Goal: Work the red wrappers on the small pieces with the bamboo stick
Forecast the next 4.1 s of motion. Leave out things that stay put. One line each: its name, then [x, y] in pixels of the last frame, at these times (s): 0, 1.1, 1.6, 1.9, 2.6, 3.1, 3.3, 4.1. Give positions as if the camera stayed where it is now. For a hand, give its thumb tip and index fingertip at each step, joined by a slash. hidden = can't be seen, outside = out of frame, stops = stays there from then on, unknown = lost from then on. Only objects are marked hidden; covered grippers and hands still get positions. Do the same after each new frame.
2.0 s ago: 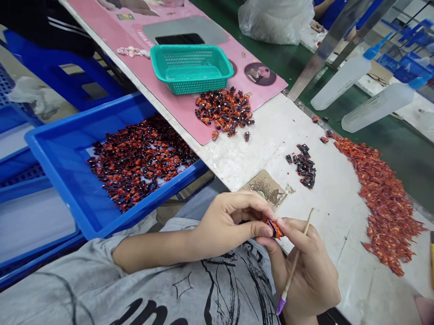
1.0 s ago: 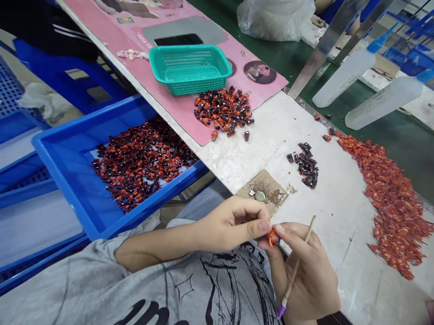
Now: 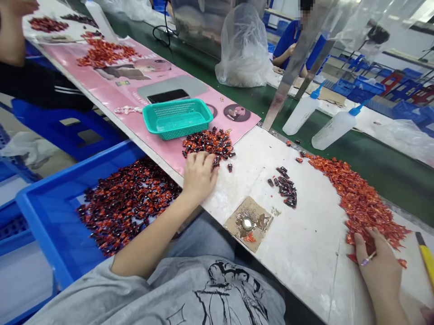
bamboo stick with purple end: hidden [281, 240] [277, 238] [272, 234] [284, 239] [282, 252] [279, 253] [281, 261]
small black piece: hidden hidden hidden hidden [226, 217] [234, 227] [233, 230] [232, 234]
left hand: [219, 167]/[220, 160] [226, 196]/[238, 197] [212, 205]/[220, 207] [219, 198]/[218, 201] [228, 208]/[233, 217] [239, 227]/[239, 222] [237, 226]/[237, 220] [236, 233]/[238, 225]

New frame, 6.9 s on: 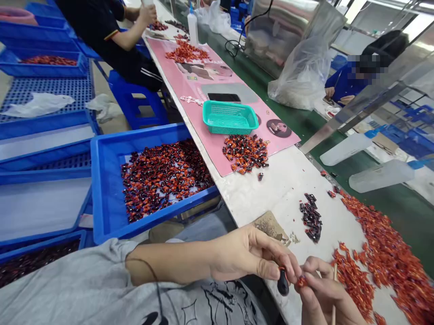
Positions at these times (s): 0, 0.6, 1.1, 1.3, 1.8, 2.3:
bamboo stick with purple end: [334, 298] [302, 313] [300, 316] [292, 309] [281, 290] [270, 274]
small black piece: [283, 283] [277, 274] [273, 263] [271, 259] [259, 253] [252, 244]
small red wrapper: [300, 283] [283, 267] [277, 266] [274, 262] [262, 254] [257, 247]
left hand: [287, 283]/[291, 281] [285, 271]/[286, 269] [280, 269]/[281, 263] [279, 262]/[275, 253] [269, 248]/[265, 253] [260, 235]/[253, 246]
right hand: [294, 281]/[300, 282] [280, 268]/[283, 262] [275, 272]/[274, 261] [266, 268]/[272, 252] [258, 254]/[254, 252] [255, 240]/[250, 241]

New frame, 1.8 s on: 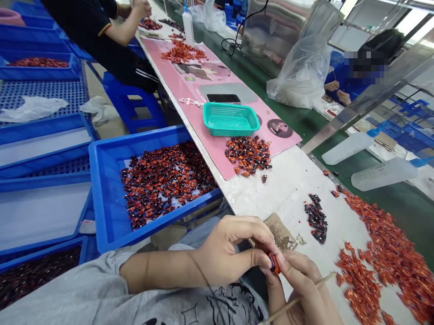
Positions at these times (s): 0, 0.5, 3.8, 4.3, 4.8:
bamboo stick with purple end: [297, 301] [286, 285] hidden hidden hidden
small black piece: [272, 263] [266, 255] hidden hidden hidden
small red wrapper: [276, 265] [270, 257] hidden hidden hidden
left hand: [286, 261]/[278, 263] [274, 245]/[267, 257] [251, 168]/[248, 172] [251, 164]/[257, 159] [308, 219]/[315, 216]
right hand: [269, 262]/[266, 261] [266, 249]/[263, 251] unknown

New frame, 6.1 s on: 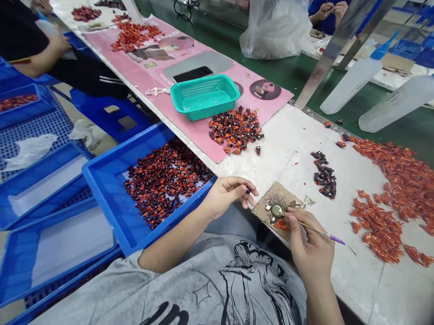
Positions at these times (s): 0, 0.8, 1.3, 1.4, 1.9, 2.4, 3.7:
bamboo stick with purple end: [314, 228] [328, 228] [322, 235] [322, 237] [338, 252] [345, 251] [351, 252]
small black piece: [248, 190] [265, 209] [268, 211] [268, 212] [272, 218] [276, 225] [278, 226]
left hand: [253, 188]/[255, 189] [272, 209]/[270, 203] [275, 212]/[271, 203] [275, 213]/[271, 204] [278, 223]/[275, 211] [283, 229]/[281, 218] [286, 229]/[283, 219]
right hand: [291, 215]/[283, 217] [305, 215]/[297, 213] [294, 218]/[284, 219] [292, 220]/[283, 220] [292, 228]/[288, 228] [302, 229]/[298, 228] [306, 231]/[299, 229]

